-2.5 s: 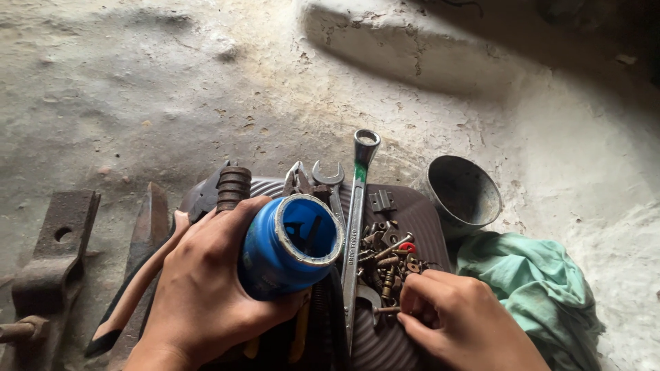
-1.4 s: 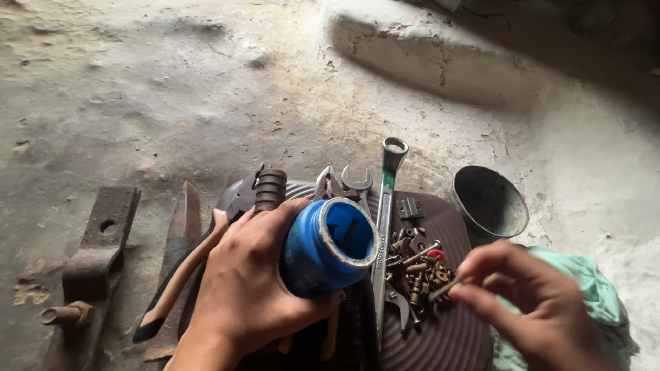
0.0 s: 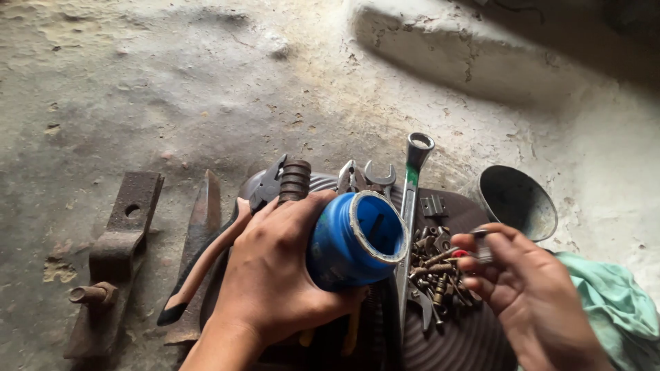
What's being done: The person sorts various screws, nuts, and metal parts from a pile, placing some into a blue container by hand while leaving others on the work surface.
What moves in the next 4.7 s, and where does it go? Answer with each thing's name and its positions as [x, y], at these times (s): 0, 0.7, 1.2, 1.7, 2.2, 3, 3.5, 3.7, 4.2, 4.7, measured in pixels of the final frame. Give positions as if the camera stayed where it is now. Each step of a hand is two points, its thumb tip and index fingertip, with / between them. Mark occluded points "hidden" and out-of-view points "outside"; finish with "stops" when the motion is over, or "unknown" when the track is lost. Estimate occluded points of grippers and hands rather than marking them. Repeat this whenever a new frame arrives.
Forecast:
blue plastic jar: [357, 239] [357, 241] [355, 240] [357, 240] [354, 239] [356, 243] [341, 248] [339, 251] [356, 245] [356, 247]
right hand: [497, 238]/[480, 230] [444, 237]/[425, 178] [416, 283]/[421, 267] [464, 268]/[459, 257] [421, 298]/[427, 287] [509, 230]/[477, 213] [368, 216]/[341, 165] [371, 245]/[341, 176] [426, 323]/[429, 307] [416, 332]/[426, 319]

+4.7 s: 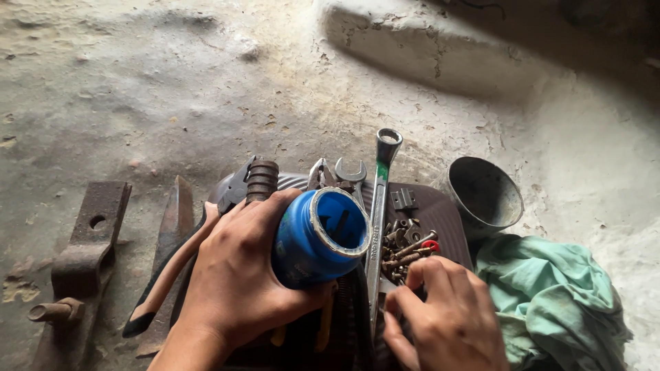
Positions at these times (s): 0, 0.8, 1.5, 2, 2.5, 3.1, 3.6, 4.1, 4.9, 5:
long rusty threaded bolt: [409, 258] [409, 258] [409, 258] [398, 257] [390, 211] [355, 220] stops
long silver screw: [417, 244] [417, 244] [417, 244] [417, 244] [417, 244] [417, 244] [422, 233] [345, 242] hidden hidden
right hand: [389, 318]/[398, 305] [429, 250]/[433, 238] [401, 266]/[415, 249] [414, 259]/[417, 253] [425, 225]/[429, 224] [426, 251]/[417, 229] [440, 236]/[438, 231] [363, 237]/[349, 224] [429, 263]/[434, 244] [435, 259]/[443, 245]

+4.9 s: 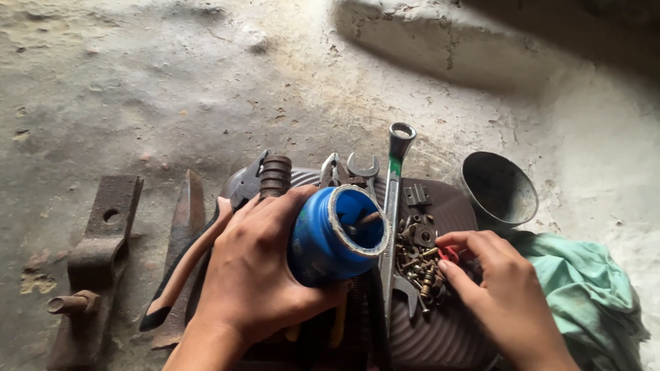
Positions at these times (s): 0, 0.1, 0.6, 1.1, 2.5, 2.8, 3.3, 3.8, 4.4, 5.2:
red plastic disc: [448, 254] [456, 250] [349, 221] hidden hidden hidden hidden hidden hidden hidden
grey metal channel clip: [417, 195] [417, 195] [417, 195] [417, 195] [404, 196] [445, 246] [367, 193] [429, 198] [424, 192] [424, 192]
right hand: [443, 262]/[448, 243] [449, 258]/[456, 243] [344, 251]/[358, 209] [442, 216]/[443, 198] [422, 235]/[418, 194] [454, 273]/[470, 230] [383, 218]/[390, 188] [440, 207]/[446, 182] [430, 239]/[438, 230] [481, 197]/[470, 190]

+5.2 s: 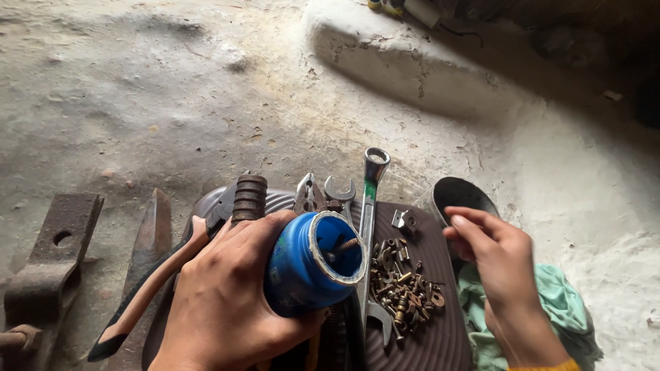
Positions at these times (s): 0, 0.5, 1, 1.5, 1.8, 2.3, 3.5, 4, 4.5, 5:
round brown washer: hidden hidden [413, 216] [385, 225] stops
rusty copper-colored washer: [437, 299] [437, 299] [437, 299] [437, 299] [437, 299] [440, 288] [421, 231] stops
thin dark nail: hidden hidden hidden hidden hidden hidden hidden [425, 289] [443, 252] hidden
right hand: [455, 220]/[445, 214] [393, 266]/[395, 252] [421, 214]/[419, 211] [450, 236]/[442, 227] [439, 290]/[440, 263] [452, 293]/[453, 279] [439, 302]/[427, 283] [424, 301]/[420, 283] [450, 259]/[447, 250] [444, 242]/[435, 233]

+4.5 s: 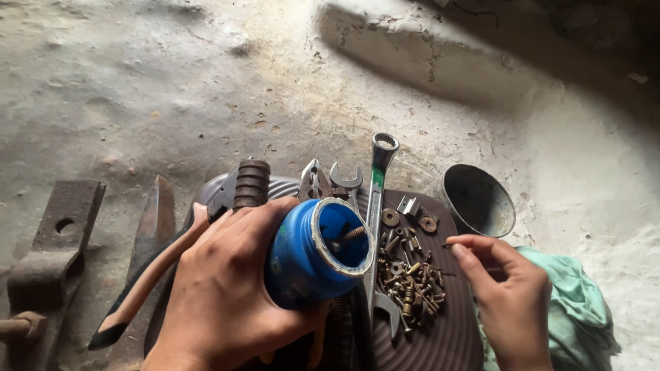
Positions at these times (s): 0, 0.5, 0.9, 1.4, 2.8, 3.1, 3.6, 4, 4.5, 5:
small brass screw: hidden hidden [430, 271] [438, 253] hidden hidden hidden hidden hidden hidden
small metal nut: hidden hidden hidden hidden hidden hidden hidden hidden [429, 265] [439, 235]
right hand: [458, 251]/[454, 241] [451, 234]/[442, 224] [433, 271]/[431, 257] [445, 259]/[438, 251] [382, 265]/[385, 227] [404, 276]/[404, 254] [402, 269]/[399, 252] [431, 282]/[419, 277] [437, 263]/[426, 253] [451, 251]/[442, 240]

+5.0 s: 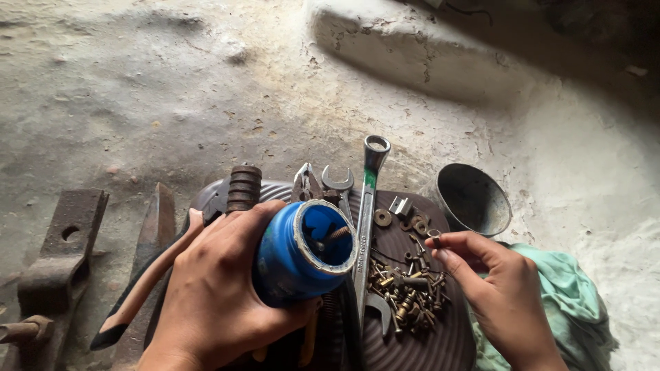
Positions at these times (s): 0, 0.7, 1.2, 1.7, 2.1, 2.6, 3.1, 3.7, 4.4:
thick dark bolt: [412, 281] [412, 281] [410, 287] [418, 221] [422, 222] stops
right hand: [446, 252]/[437, 241] [430, 231]/[428, 210] [418, 295]/[409, 282] [428, 233]/[428, 218] [443, 229]/[444, 217] [449, 235]/[449, 219] [440, 318]/[438, 285] [423, 303]/[437, 272] [420, 309]/[429, 289]

